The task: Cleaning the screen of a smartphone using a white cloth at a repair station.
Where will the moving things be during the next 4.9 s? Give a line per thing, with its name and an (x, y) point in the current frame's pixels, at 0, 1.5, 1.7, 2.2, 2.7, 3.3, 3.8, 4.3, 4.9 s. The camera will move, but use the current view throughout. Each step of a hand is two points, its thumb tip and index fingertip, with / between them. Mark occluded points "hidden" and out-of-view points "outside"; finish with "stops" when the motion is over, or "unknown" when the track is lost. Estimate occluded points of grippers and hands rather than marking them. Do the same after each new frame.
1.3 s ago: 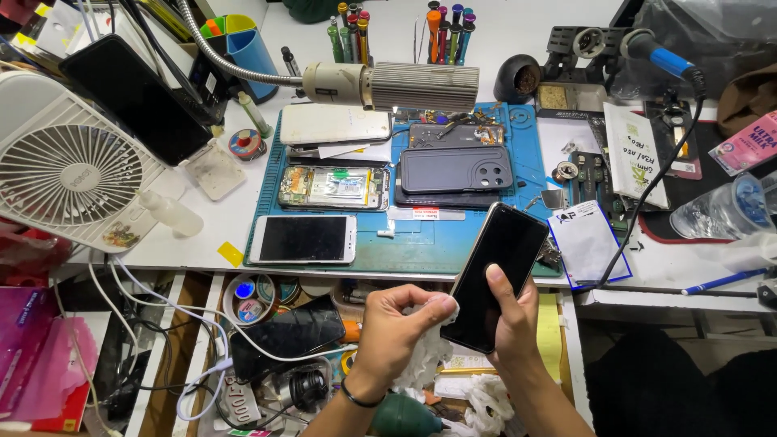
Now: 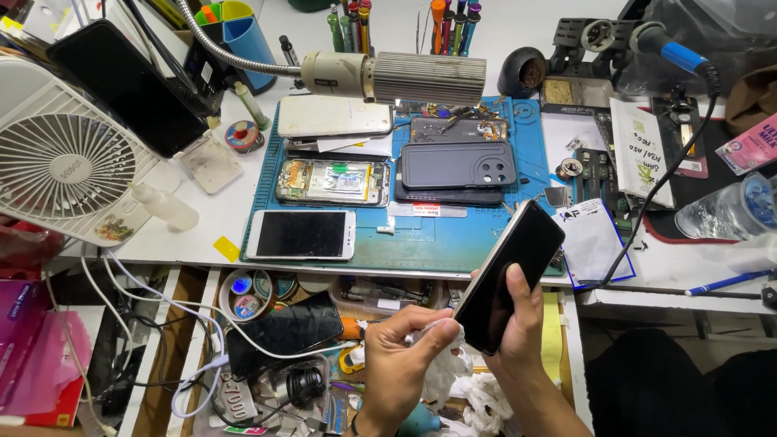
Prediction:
black smartphone with silver edge: (507, 277) (485, 265) (488, 261) (494, 250) stops
white cloth: (442, 364) (428, 332) (431, 337) (428, 350) (405, 333) (431, 326) (425, 346) (431, 306) (431, 338)
left hand: (457, 325)/(456, 316) (441, 311)/(432, 290) (437, 309)/(429, 289) (453, 303)/(446, 301) (403, 276)/(407, 266) (458, 281)/(446, 287) (458, 312)/(447, 313) (452, 255)/(444, 266) (465, 308)/(456, 309)
right hand: (513, 269)/(496, 261) (479, 278)/(455, 256) (477, 277)/(462, 249) (462, 292)/(467, 261) (477, 282)/(475, 261) (462, 294)/(466, 262) (468, 294)/(468, 269) (471, 293)/(471, 267) (476, 297)/(470, 277)

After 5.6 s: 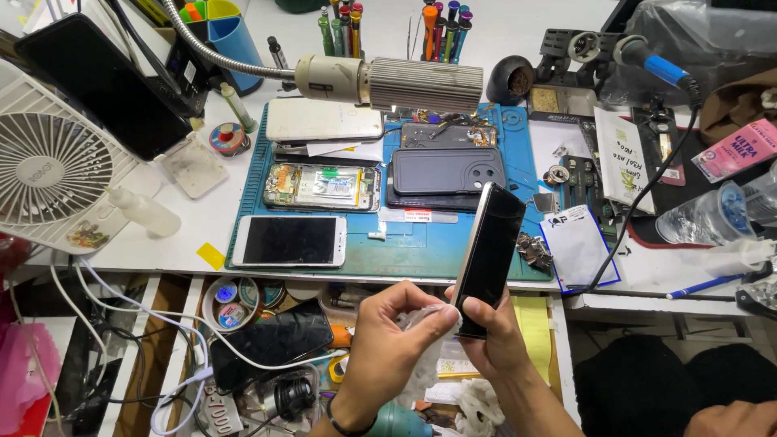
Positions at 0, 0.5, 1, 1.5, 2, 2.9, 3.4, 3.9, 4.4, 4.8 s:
black smartphone with silver edge: (488, 260) (479, 263) (483, 260) (497, 258) (504, 257) stops
white cloth: (424, 352) (411, 309) (396, 333) (440, 334) (444, 333) (440, 345) (438, 344) (438, 366) (434, 362) (436, 357)
left hand: (456, 311)/(445, 315) (427, 259)/(420, 264) (396, 277)/(394, 266) (447, 305)/(451, 288) (456, 309)/(449, 294) (460, 297)/(454, 299) (459, 301)/(450, 304) (462, 324)/(454, 328) stops
right hand: (468, 303)/(465, 279) (468, 310)/(462, 287) (474, 298)/(468, 281) (476, 286)/(468, 275) (474, 287)/(476, 267) (475, 294)/(473, 274) (473, 294)/(463, 282) (491, 279)/(480, 270) (499, 278)/(483, 271) (501, 276)/(483, 267)

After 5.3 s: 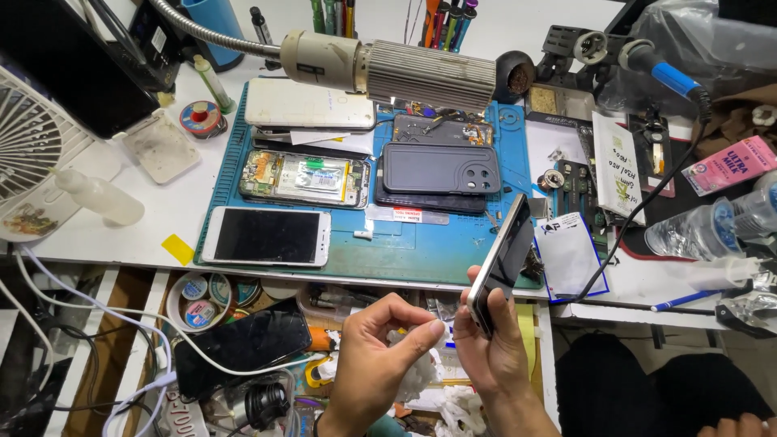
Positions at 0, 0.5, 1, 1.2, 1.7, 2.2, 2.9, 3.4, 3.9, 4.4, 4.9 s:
black smartphone with silver edge: (501, 263) (509, 267) (505, 269) (500, 269) (473, 275) (491, 265) (497, 269) (514, 269) (536, 280) (521, 280) (511, 277)
white cloth: (419, 370) (426, 364) (417, 354) (412, 356) (421, 300) (416, 357) (436, 381) stops
left hand: (442, 325)/(437, 325) (450, 326)/(445, 327) (447, 321)/(437, 326) (444, 317)/(437, 322) (452, 272)/(444, 276) (414, 338)/(413, 303) (475, 357)/(456, 286) (451, 393)/(433, 323) (491, 384)/(456, 303) (445, 333)/(427, 270) (448, 357)/(447, 304)
right hand: (498, 293)/(475, 271) (475, 305)/(482, 278) (457, 313)/(474, 281) (449, 317)/(463, 283) (438, 328)/(452, 274) (472, 307)/(470, 286) (450, 307)/(468, 273) (484, 291)/(492, 270) (486, 297)/(516, 270) (476, 298)/(500, 271) (462, 306)/(487, 265)

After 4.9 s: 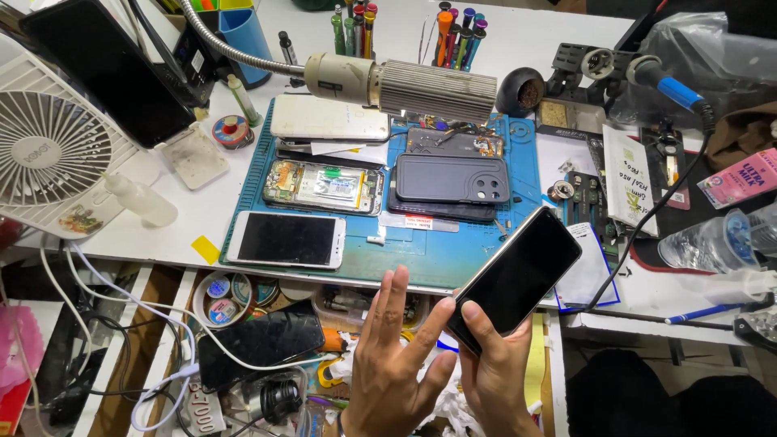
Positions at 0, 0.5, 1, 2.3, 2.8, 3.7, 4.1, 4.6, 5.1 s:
black smartphone with silver edge: (515, 279) (497, 274) (505, 229) (483, 258) (477, 267) (485, 266) (462, 275) (471, 271) (476, 271)
left hand: (451, 351)/(451, 301) (426, 329)/(418, 270) (383, 306)/(379, 276) (433, 371)/(428, 309) (446, 379)/(438, 318) (453, 356)/(436, 287) (416, 269)/(416, 229) (432, 346)/(421, 295) (434, 326)/(432, 292)
right hand: (466, 306)/(492, 268) (474, 312)/(477, 290) (492, 270)/(490, 248) (465, 300)/(462, 288) (471, 307)/(460, 297) (440, 309)/(459, 276) (439, 320)/(440, 289) (462, 312)/(449, 303) (457, 306)/(453, 292)

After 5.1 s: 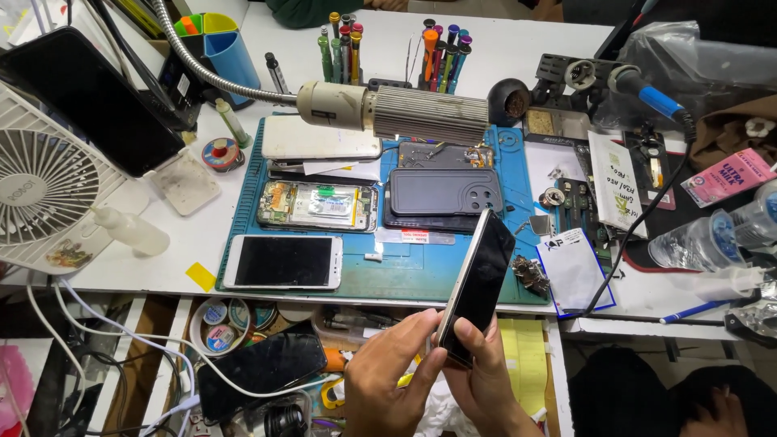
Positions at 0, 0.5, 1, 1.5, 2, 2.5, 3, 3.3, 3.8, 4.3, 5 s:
black smartphone with silver edge: (476, 286) (475, 289) (478, 286) (484, 288) (493, 291) (479, 290) (476, 289) (481, 289) (467, 289) (536, 192) (497, 116)
left hand: (440, 348)/(436, 314) (449, 356)/(441, 344) (453, 349)/(454, 336) (445, 344)/(449, 329) (439, 339)/(443, 328) (447, 352)/(428, 295) (461, 368)/(446, 351) (448, 359)/(454, 332) (397, 320)/(382, 266) (390, 320)/(395, 293) (422, 345)/(403, 297)
right hand: (459, 323)/(455, 307) (460, 327)/(453, 314) (463, 327)/(455, 310) (461, 326)/(459, 304) (454, 327)/(464, 298) (459, 325)/(459, 305) (468, 332)/(455, 328) (460, 336)/(462, 303) (462, 332)/(452, 320) (512, 232)/(520, 195) (493, 174)/(487, 172)

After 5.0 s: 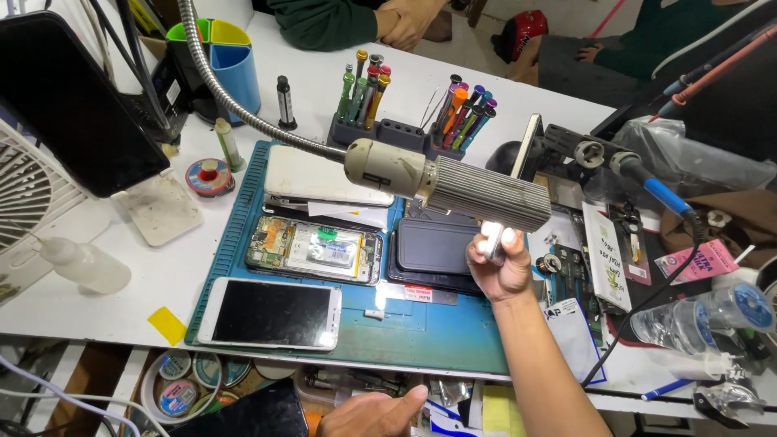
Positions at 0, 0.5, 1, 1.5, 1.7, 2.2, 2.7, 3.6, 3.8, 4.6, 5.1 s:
black smartphone with silver edge: (514, 185) (523, 209) (529, 281) (510, 279) (508, 278) (504, 306) (494, 375) (499, 370) (498, 375) (504, 373) (500, 378)
left hand: outside/(421, 381) outside/(423, 384) (470, 367)/(458, 321) (474, 324)/(467, 314) (470, 320)/(465, 316) (473, 360)/(456, 334) outside/(461, 425) outside outside outside outside
right hand: (504, 241)/(497, 237) (510, 261)/(502, 259) (501, 326)/(497, 303) (478, 311)/(471, 296) (477, 312)/(464, 298) (477, 328)/(471, 312) (457, 411)/(459, 384) (475, 409)/(467, 379) (473, 413)/(462, 391) (477, 410)/(467, 389) (474, 422)/(469, 386)

